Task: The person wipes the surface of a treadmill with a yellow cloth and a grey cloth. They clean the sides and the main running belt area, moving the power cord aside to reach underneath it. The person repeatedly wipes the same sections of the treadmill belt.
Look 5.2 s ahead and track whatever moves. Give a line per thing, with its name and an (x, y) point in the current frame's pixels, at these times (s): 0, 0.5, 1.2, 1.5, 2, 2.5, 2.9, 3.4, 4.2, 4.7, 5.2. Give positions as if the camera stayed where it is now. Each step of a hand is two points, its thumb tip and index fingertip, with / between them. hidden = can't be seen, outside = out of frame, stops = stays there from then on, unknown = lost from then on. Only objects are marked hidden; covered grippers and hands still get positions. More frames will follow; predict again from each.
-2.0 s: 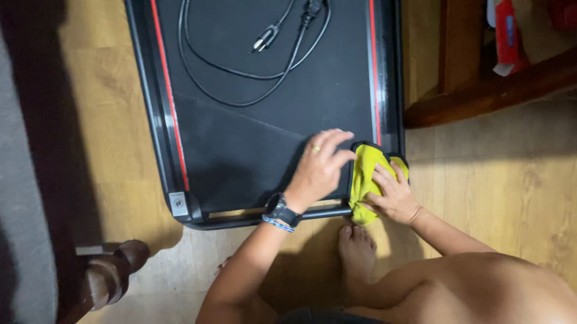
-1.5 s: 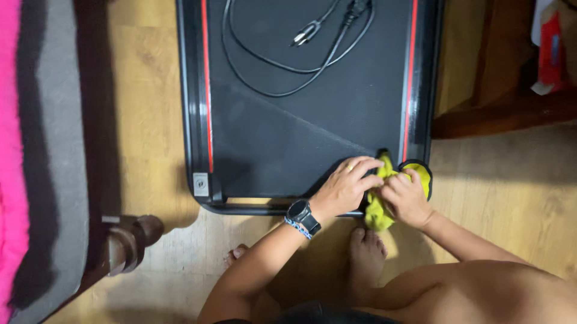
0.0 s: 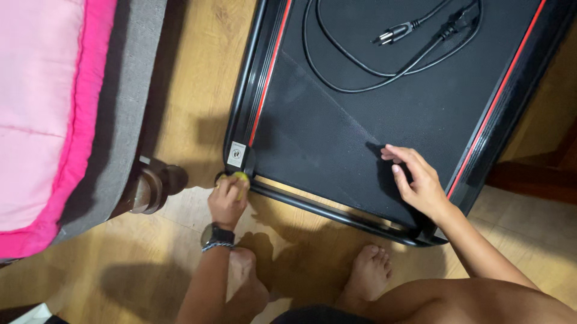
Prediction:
yellow and grey cloth: (234, 183) (249, 136) (278, 28) outside outside (279, 21) (257, 95) (269, 144) (359, 135) (396, 130) (355, 168)
left hand: (245, 182)/(241, 180) (261, 140)/(266, 123) (289, 32)/outside (289, 2)/outside outside (284, 34)/(292, 27) (266, 102)/(273, 96) (278, 144)/(279, 142) (394, 151)/(421, 136) (425, 155)/(454, 141) (385, 199)/(410, 193)
right hand: (394, 165)/(387, 145) (436, 168)/(433, 153) (440, 182)/(446, 160) (441, 182)/(446, 163) (439, 188)/(440, 169) (443, 184)/(441, 167) (443, 182)/(439, 164) (442, 182)/(442, 163) (444, 185)/(443, 164) (461, 187)/(463, 166) (461, 187)/(475, 168)

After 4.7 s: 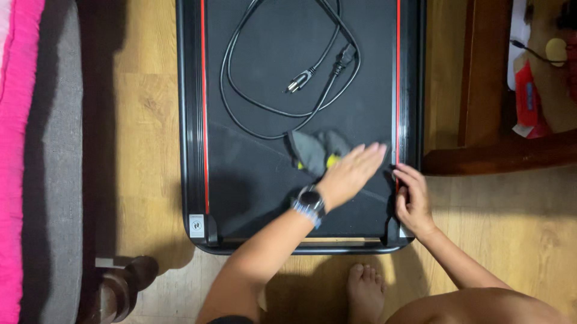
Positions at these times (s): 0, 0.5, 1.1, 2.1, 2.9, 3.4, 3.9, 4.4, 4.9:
yellow and grey cloth: (330, 155) (300, 206) (327, 156) (177, 173) (329, 193) (377, 166) (328, 134) (351, 166) (338, 249)
left hand: (362, 169)/(380, 151) (337, 225)/(354, 215) (347, 169)/(363, 146) (174, 172)/(168, 162) (327, 216)/(340, 198) (373, 193)/(390, 172) (326, 168)/(325, 148) (338, 186)/(345, 167) (239, 267)/(237, 257)
right hand: (403, 188)/(396, 170) (404, 187)/(407, 168) (404, 187)/(414, 167) (401, 187)/(409, 166) (400, 184)/(406, 163) (406, 183)/(411, 164) (398, 185)/(397, 166) (366, 184)/(361, 164) (432, 232)/(421, 217)

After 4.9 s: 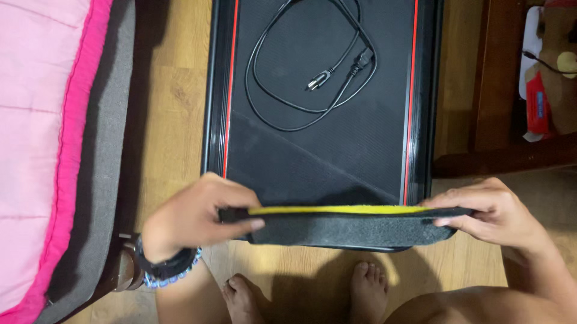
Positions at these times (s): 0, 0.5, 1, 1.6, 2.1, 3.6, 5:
yellow and grey cloth: (347, 224) (333, 177) (330, 152) (330, 139) (342, 199) (358, 177) (331, 181)
black power cord: (311, 61) (311, 61) (310, 64) (315, 48) stops
left hand: (261, 223)/(259, 215) (328, 175)/(325, 152) (324, 150)/(315, 121) (320, 148)/(310, 120) (341, 215)/(328, 182) (367, 197)/(360, 161) (338, 196)/(328, 165)
right hand: (438, 222)/(427, 207) (374, 173)/(379, 144) (338, 151)/(347, 114) (342, 155)/(350, 119) (356, 218)/(370, 186) (366, 185)/(376, 155) (346, 194)/(344, 166)

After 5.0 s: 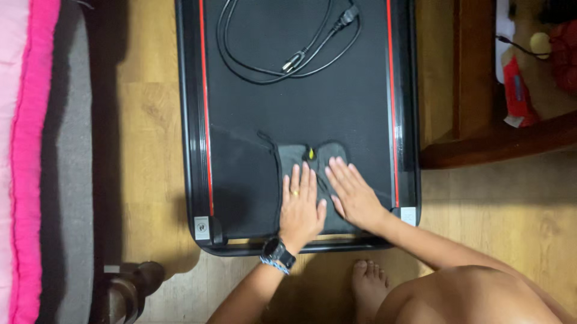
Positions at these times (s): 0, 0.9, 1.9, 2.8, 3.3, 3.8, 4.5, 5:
yellow and grey cloth: (316, 185) (392, 191) (430, 213) (420, 79) (420, 156) (426, 233) (390, 131) (375, 200)
left hand: (324, 201)/(311, 170) (378, 175)/(383, 167) (340, 167)/(347, 164) (338, 172)/(345, 169) (338, 169)/(346, 166) (338, 169)/(346, 167) (336, 169)/(343, 167) (333, 169)/(340, 167)
right hand: (332, 196)/(328, 169) (415, 192)/(409, 168) (442, 201)/(442, 204) (424, 75)/(421, 79) (412, 182)/(418, 168) (440, 233)/(434, 225) (379, 117)/(379, 87) (346, 229)/(338, 195)

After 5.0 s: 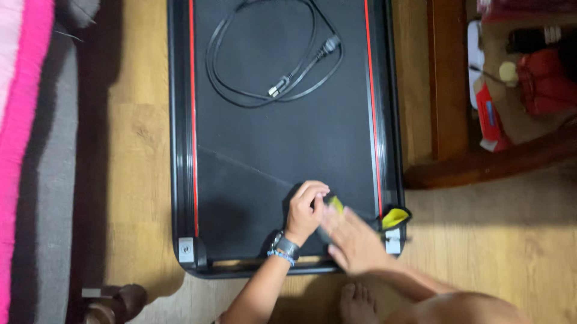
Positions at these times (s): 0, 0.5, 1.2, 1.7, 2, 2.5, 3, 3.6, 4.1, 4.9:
yellow and grey cloth: (359, 222) (338, 147) (334, 109) (291, 125) (297, 143) (298, 181) (285, 157) (284, 124) (296, 181) (304, 169)
left hand: (318, 192)/(325, 190) (316, 188)/(318, 176) (324, 182)/(332, 175) (293, 131)/(292, 118) (269, 139)/(267, 134) (246, 147)/(231, 117) (297, 151)/(276, 122) (292, 136)/(272, 104) (295, 180)/(291, 148) (284, 146)/(270, 118)
right hand: (331, 251)/(323, 217) (324, 153)/(317, 122) (315, 113)/(313, 83) (310, 105)/(291, 86) (324, 130)/(309, 114) (363, 138)/(357, 100) (303, 178)/(296, 139) (299, 155)/(296, 115) (333, 155)/(337, 133) (350, 131)/(353, 107)

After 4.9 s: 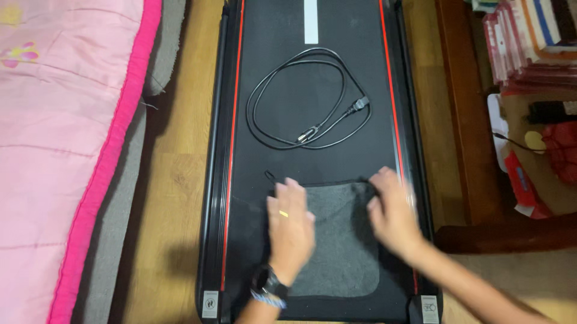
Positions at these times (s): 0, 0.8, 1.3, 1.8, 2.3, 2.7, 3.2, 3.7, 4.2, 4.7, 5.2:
yellow and grey cloth: (332, 239) (325, 197) (375, 254) (380, 159) (384, 170) (354, 243) (261, 245) (246, 200) (245, 126) (242, 147) (237, 219)
left hand: (311, 216)/(299, 189) (323, 200)/(306, 174) (387, 254)/(378, 224) (392, 155)/(387, 134) (391, 172)/(386, 149) (359, 253)/(344, 223) (260, 244)/(231, 227) (243, 191)/(229, 168) (244, 117)/(236, 95) (238, 145)/(228, 125) (238, 219)/(222, 195)
right hand: (375, 203)/(376, 181) (333, 205)/(338, 173) (388, 249)/(404, 220) (392, 146)/(401, 122) (395, 162)/(403, 139) (357, 246)/(361, 214) (269, 249)/(263, 219) (251, 198)/(251, 176) (248, 124)/(252, 105) (243, 150)/(245, 129) (240, 221)/(240, 196)

